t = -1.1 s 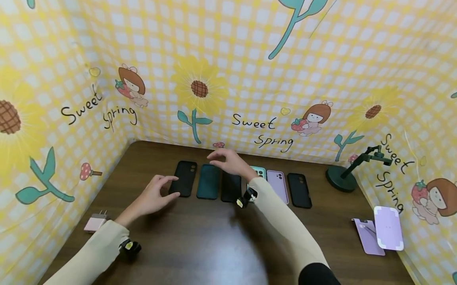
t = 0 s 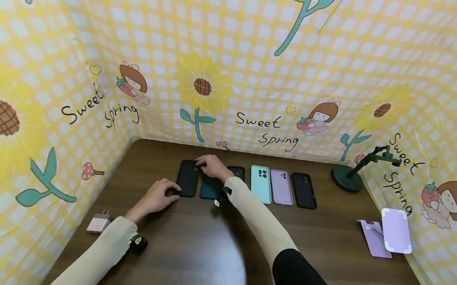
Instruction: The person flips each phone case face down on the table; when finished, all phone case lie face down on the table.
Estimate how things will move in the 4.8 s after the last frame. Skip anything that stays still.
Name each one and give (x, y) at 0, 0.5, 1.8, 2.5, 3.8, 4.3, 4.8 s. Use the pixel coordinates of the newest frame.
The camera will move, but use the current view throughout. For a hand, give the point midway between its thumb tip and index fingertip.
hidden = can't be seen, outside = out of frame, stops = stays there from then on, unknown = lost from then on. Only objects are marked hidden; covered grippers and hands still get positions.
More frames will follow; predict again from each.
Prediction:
left hand: (173, 193) (172, 194) (175, 183) (180, 181) (172, 185) (176, 184) (198, 189)
right hand: (191, 166) (192, 163) (187, 155) (188, 158) (185, 166) (196, 161) (214, 167)

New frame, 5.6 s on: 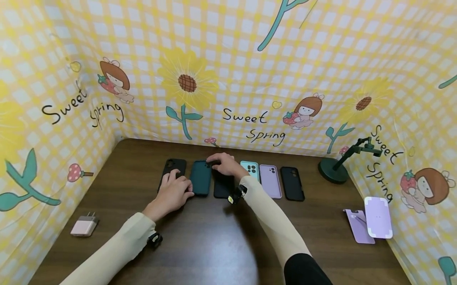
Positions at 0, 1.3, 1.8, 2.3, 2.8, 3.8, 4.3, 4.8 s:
dark teal phone case: (201, 177) (203, 169) (203, 168) (199, 171) (196, 171) (199, 172) (200, 176) (197, 179)
left hand: (185, 193) (185, 187) (187, 188) (190, 179) (190, 179) (187, 180) (188, 183) (186, 185)

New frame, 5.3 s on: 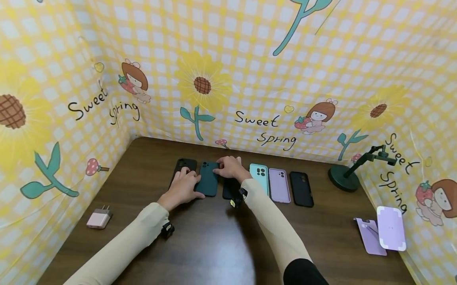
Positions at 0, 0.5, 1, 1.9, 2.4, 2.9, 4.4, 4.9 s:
dark teal phone case: (208, 179) (215, 172) stops
dark navy phone case: (231, 185) (231, 185) (231, 185) (235, 177) (238, 171) (241, 170) (239, 173) (236, 168)
left hand: (196, 185) (206, 185) (223, 197) (221, 194) (223, 190) (225, 190) (233, 186) (227, 177)
right hand: (207, 166) (228, 159) (235, 171) (236, 164) (234, 155) (233, 156) (231, 159) (234, 156)

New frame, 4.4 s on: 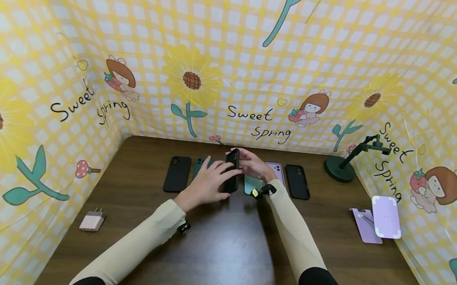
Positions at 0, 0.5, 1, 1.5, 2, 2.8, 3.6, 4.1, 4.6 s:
light turquoise phone case: (253, 182) (253, 182) (253, 182) (253, 182) (253, 182) (253, 182) (255, 175) (260, 168) (261, 168)
left hand: (228, 182) (221, 174) (216, 176) (217, 182) (216, 185) (242, 191) (240, 191) (242, 186) (244, 187)
right hand: (225, 156) (228, 152) (231, 152) (226, 162) (225, 165) (254, 162) (253, 161) (253, 151) (253, 152)

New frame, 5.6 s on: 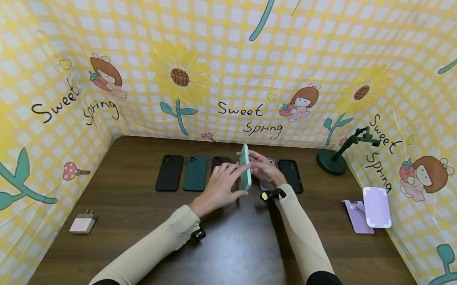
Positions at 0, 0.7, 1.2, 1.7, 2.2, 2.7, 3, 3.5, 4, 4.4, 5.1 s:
lavender phone case: (268, 179) (268, 179) (268, 179) (268, 179) (268, 179) (268, 179) (270, 175) (272, 175) (272, 174) (274, 168) (280, 165)
left hand: (242, 178) (236, 177) (233, 178) (234, 181) (234, 187) (242, 183) (256, 186) (260, 190) (258, 189) (259, 186) (262, 184)
right hand: (236, 155) (239, 157) (240, 157) (241, 160) (240, 164) (254, 157) (264, 160) (264, 160) (267, 158) (270, 150) (272, 152)

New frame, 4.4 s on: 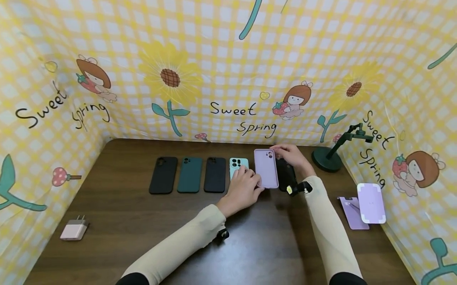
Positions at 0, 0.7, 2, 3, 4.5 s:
left hand: (254, 186) (257, 183) (259, 178) (255, 179) (257, 184)
right hand: (264, 149) (266, 151) (257, 157) (261, 157) (270, 159)

